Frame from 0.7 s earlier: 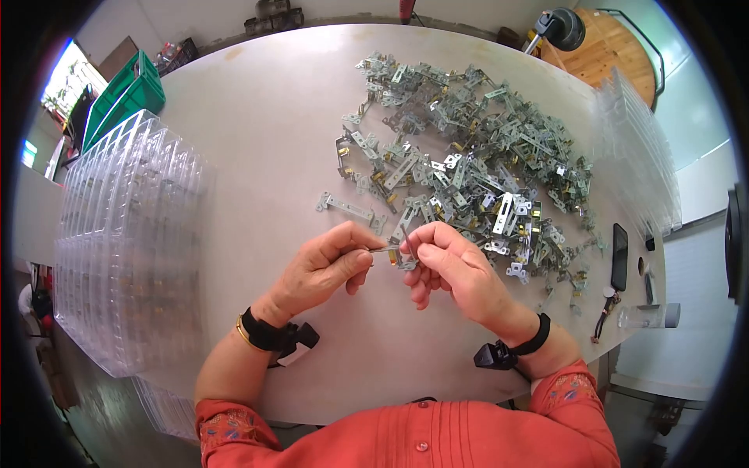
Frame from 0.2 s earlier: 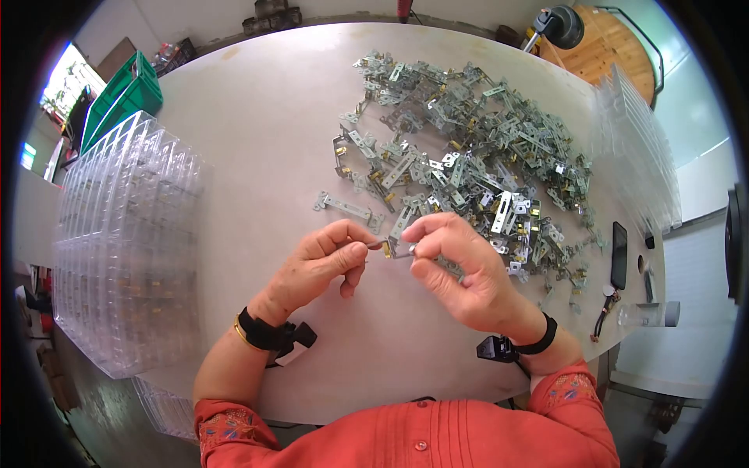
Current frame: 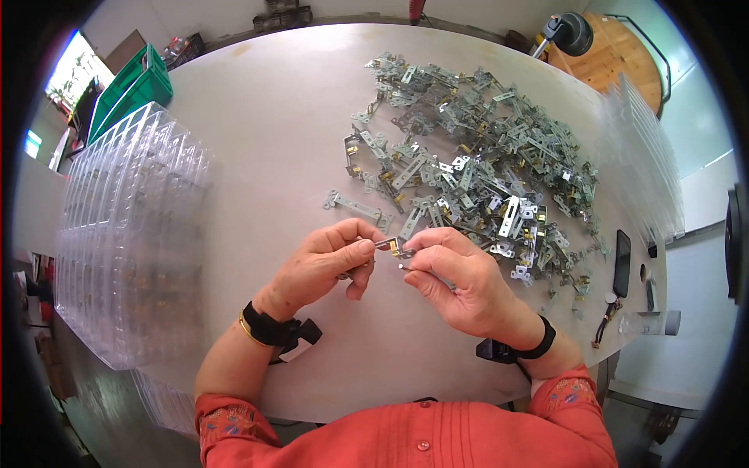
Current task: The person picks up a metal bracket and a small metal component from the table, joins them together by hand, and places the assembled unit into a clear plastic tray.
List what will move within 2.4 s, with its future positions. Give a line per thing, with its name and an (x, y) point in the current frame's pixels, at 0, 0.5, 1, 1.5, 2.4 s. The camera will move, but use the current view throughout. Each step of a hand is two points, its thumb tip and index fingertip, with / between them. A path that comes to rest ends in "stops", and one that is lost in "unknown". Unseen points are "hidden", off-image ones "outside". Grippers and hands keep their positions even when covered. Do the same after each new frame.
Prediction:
silver metal bracket with brass insert: (392, 247) (386, 233) (368, 243) (370, 272) (378, 272)
small thin metal pin: (404, 268) (442, 221) (402, 269) (399, 261) (398, 276)
left hand: (368, 237)/(383, 245) (355, 241)/(377, 205) (348, 227)/(373, 221) (375, 252)/(388, 256) (392, 280)/(391, 276)
right hand: (413, 277)/(419, 267) (441, 241)/(436, 239) (410, 275)/(412, 275) (414, 275)/(411, 273) (409, 285)/(406, 280)

